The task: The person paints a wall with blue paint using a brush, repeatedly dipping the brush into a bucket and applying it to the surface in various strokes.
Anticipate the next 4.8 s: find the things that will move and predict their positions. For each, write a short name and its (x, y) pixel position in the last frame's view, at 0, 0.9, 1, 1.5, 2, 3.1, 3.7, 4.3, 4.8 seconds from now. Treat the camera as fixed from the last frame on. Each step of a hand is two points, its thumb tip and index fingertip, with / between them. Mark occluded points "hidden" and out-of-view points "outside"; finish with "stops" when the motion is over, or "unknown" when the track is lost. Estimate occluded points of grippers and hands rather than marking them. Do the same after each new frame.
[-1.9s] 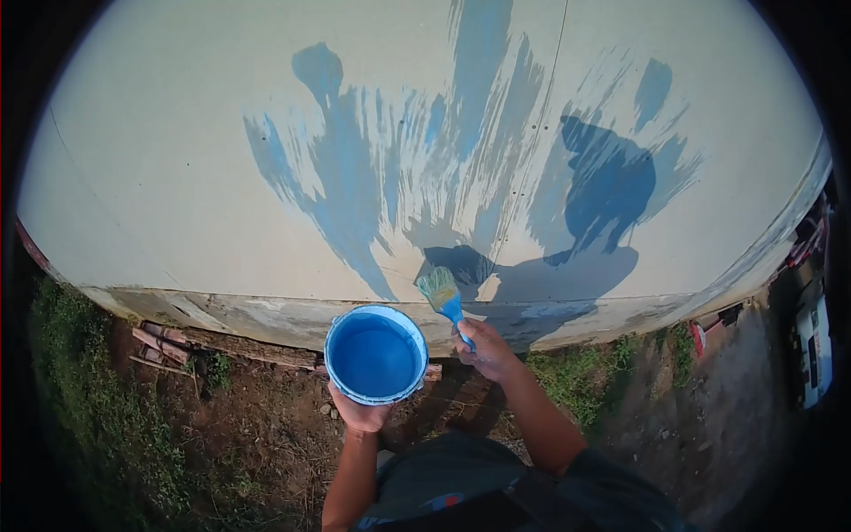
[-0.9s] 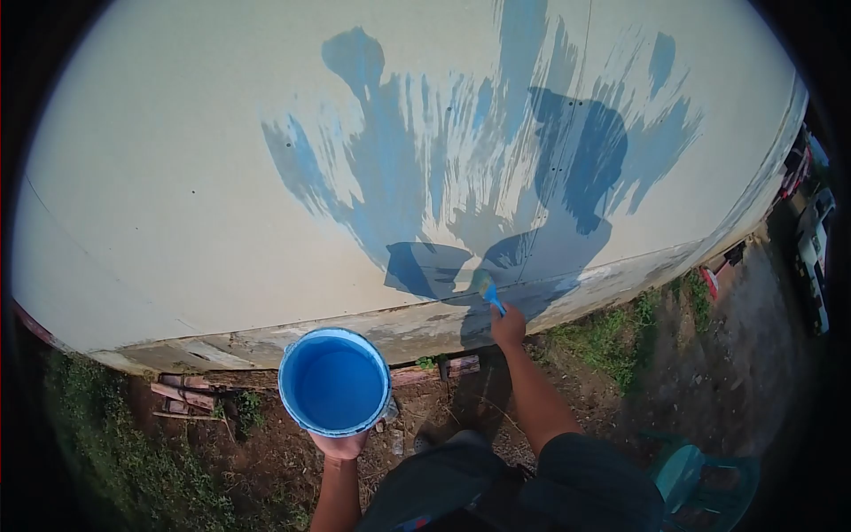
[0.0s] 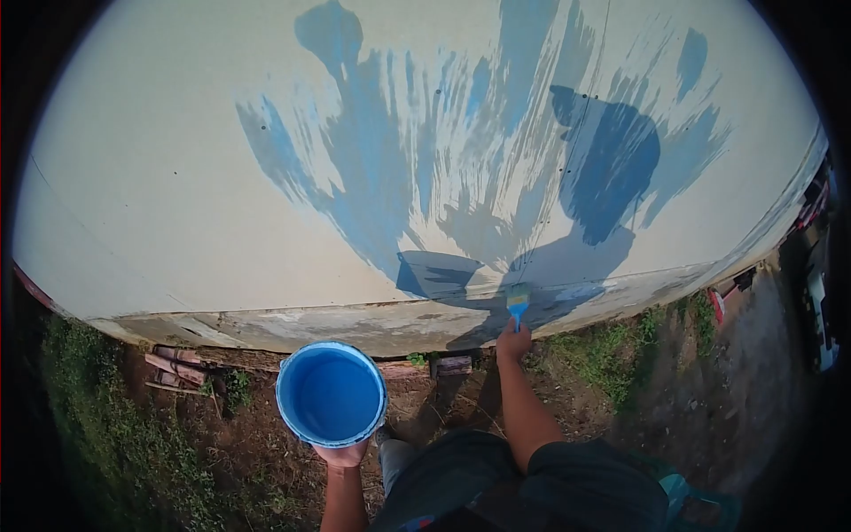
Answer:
small bucket of blue paint: (331, 395) (315, 404) (313, 407) (318, 407) (326, 391) (245, 454) (219, 462) (202, 435) (200, 413)
paintbrush with blue handle: (517, 309) (464, 299) (415, 310) (505, 299) (457, 289) (192, 454) (176, 468) (148, 464) (139, 428)
left hand: (304, 407)/(333, 381) (288, 423)/(317, 391) (285, 426)/(313, 393) (294, 423)/(320, 394) (295, 408)/(329, 379) (224, 484)/(225, 451) (203, 493)/(203, 461) (191, 465)/(194, 433) (184, 431)/(194, 406)
right hand: (512, 318)/(507, 329) (458, 309)/(460, 317) (428, 322)/(433, 324) (498, 306)/(496, 317) (454, 301)/(459, 311) (185, 448)/(190, 437) (170, 466)/(172, 456) (152, 469)/(143, 456) (148, 440)/(139, 430)

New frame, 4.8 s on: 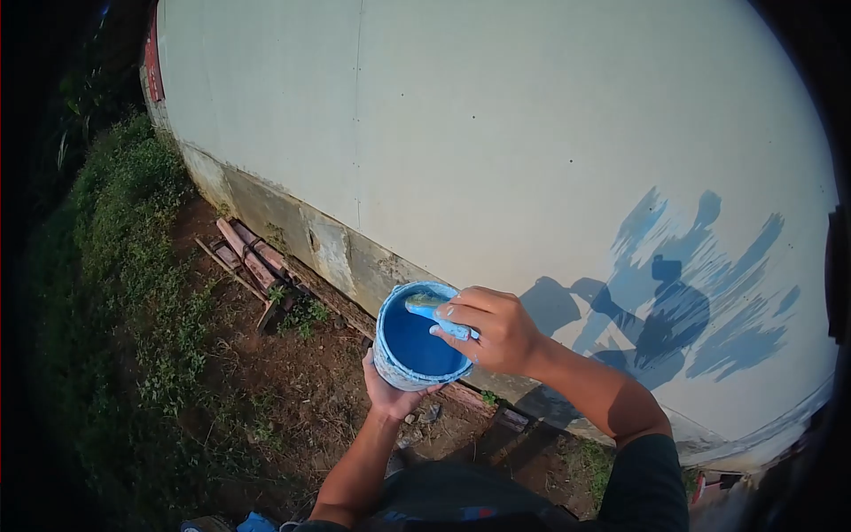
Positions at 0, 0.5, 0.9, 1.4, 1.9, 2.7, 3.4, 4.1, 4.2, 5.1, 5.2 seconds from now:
small bucket of blue paint: (424, 336) (477, 296) (522, 285) (527, 297) (499, 297) (490, 294) (507, 289) (573, 299) (577, 306) (559, 304) (555, 306)
paintbrush with blue handle: (439, 315) (524, 286) (609, 231) (622, 173) (662, 143) (580, 265) (632, 235) (706, 208) (740, 197) (691, 238) (656, 266)
left hand: (374, 340)/(418, 326) (426, 299)/(472, 292) (472, 288)/(514, 282) (480, 296)/(517, 288) (454, 299)/(494, 291) (447, 294)/(486, 288) (461, 283)/(501, 282) (536, 287)/(566, 292) (539, 290)/(573, 295) (524, 299)/(563, 302) (522, 302)/(560, 304)
right hand: (438, 334)/(441, 318) (531, 307)/(528, 288) (607, 260)/(609, 236) (620, 187)/(617, 179) (661, 163)/(662, 147) (578, 287)/(573, 273) (629, 252)/(629, 241) (704, 222)/(706, 212) (735, 210)/(739, 201) (683, 258)/(686, 248) (656, 279)/(659, 268)

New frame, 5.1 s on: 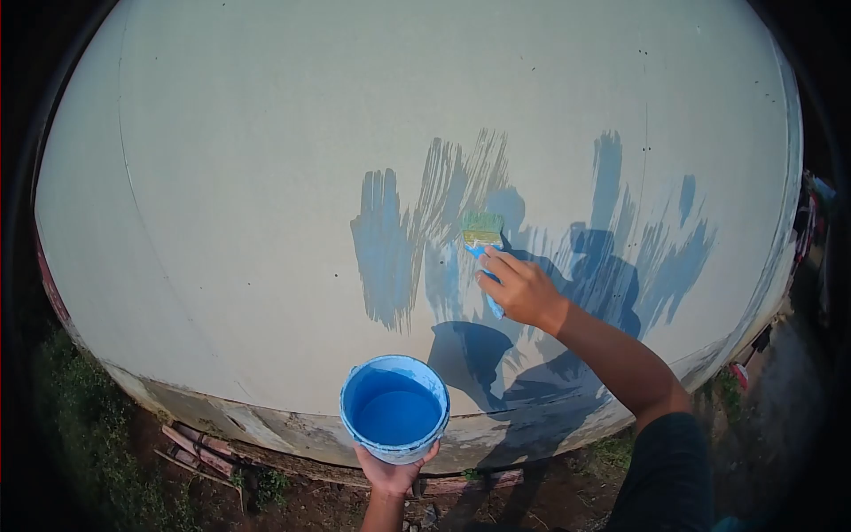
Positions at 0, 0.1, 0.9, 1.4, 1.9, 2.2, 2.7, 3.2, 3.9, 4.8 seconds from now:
small bucket of blue paint: (395, 408) (392, 413) (344, 429) (337, 430) (334, 431) (327, 433) (315, 433) (301, 431) (290, 433) (286, 437)
paintbrush with blue handle: (487, 258) (468, 313) (408, 368) (430, 351) (423, 314) (401, 384) (372, 310) (338, 304) (324, 317) (297, 284)
left hand: (354, 425)/(401, 403) (353, 429)/(400, 406) (304, 446)/(345, 422) (298, 447)/(339, 424) (303, 446)/(339, 426) (291, 451)/(333, 429) (284, 447)/(317, 428) (266, 442)/(299, 428) (259, 443)/(289, 430) (258, 447)/(286, 432)
right hand: (493, 283)/(484, 275) (478, 324)/(470, 315) (424, 381)/(410, 375) (437, 369)/(426, 363) (421, 341)/(412, 335) (412, 399)/(397, 386) (376, 329)/(368, 319) (351, 323)/(336, 313) (334, 331)/(323, 326) (311, 306)/(295, 300)

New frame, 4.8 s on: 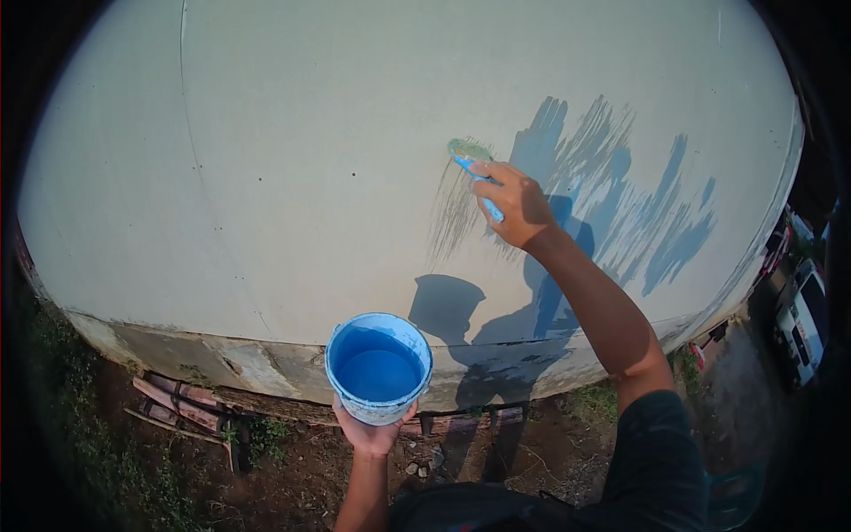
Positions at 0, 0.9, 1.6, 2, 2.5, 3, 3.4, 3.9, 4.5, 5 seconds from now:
small bucket of blue paint: (379, 368) (375, 354) (370, 346) (378, 354) (367, 361) (366, 364) (370, 369) (372, 388) (359, 382) (420, 373)
paintbrush with blue handle: (476, 176) (378, 351) (383, 333) (457, 186) (468, 197) (442, 295) (491, 168) (465, 294) (457, 317) (508, 323)
left hand: (338, 388)/(375, 363) (318, 360)/(351, 340) (318, 360)/(357, 340) (324, 370)/(365, 348) (322, 380)/(358, 356) (316, 383)/(358, 358) (331, 386)/(371, 358) (344, 406)/(378, 377) (332, 399)/(372, 374) (363, 383)/(402, 361)
right hand: (484, 202)/(475, 191) (386, 362)/(379, 349) (393, 341)/(384, 329) (463, 210)/(456, 196) (480, 218)/(470, 202) (455, 307)/(445, 298) (495, 201)/(490, 190) (473, 315)/(466, 305) (462, 328)/(459, 321) (516, 332)/(515, 318)

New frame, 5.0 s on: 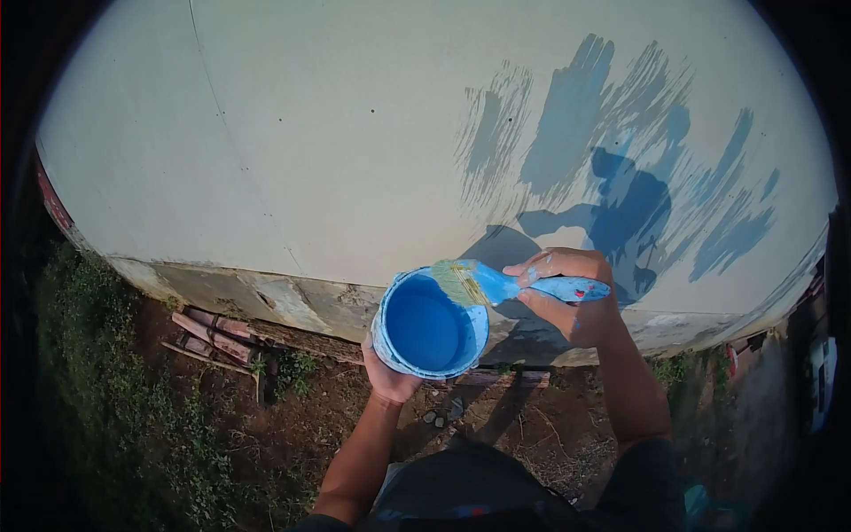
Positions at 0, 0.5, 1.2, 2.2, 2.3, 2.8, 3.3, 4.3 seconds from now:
small bucket of blue paint: (429, 323) (453, 330) (444, 321) (392, 277) (382, 274) (357, 274) (316, 304) (314, 292)
paintbrush with blue handle: (512, 285) (487, 323) (500, 298) (391, 247) (375, 260) (368, 81) (379, 142) (461, 97)
left hand: (368, 327)/(412, 309) (384, 328)/(426, 311) (382, 329)/(426, 310) (335, 291)/(381, 275) (329, 287)/(375, 271) (311, 288)/(362, 270) (273, 325)/(316, 301) (281, 312)/(321, 287)
right hand: (520, 297)/(520, 280) (489, 334)/(491, 323) (505, 312)/(503, 300) (399, 270)/(391, 253) (382, 272)/(375, 256) (383, 107)/(362, 87) (388, 162)/(379, 148) (468, 128)/(455, 110)

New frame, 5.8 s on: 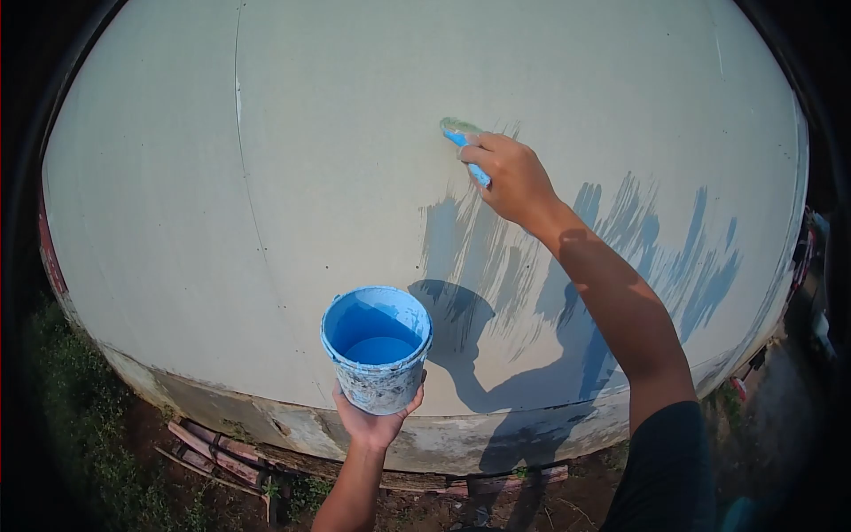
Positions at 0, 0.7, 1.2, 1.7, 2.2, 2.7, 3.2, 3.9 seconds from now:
small bucket of blue paint: (378, 348) (383, 362) (373, 373) (373, 373) (369, 376) (372, 377) (390, 380) (455, 385)
paintbrush with blue handle: (465, 148) (473, 144) (383, 245) (466, 118) (402, 238) (410, 206) (405, 298) (478, 368)
left hand: (343, 372)/(390, 349) (336, 381)/(387, 363) (326, 392)/(369, 373) (324, 391)/(367, 371) (322, 395)/(366, 376) (326, 397)/(365, 376) (336, 392)/(374, 374) (392, 398)/(432, 379)
right hand: (480, 172)/(462, 156) (475, 149)/(472, 138) (391, 249)/(389, 240) (471, 143)/(463, 127) (409, 247)/(402, 238) (417, 229)/(410, 225) (411, 317)/(405, 301) (482, 379)/(478, 371)

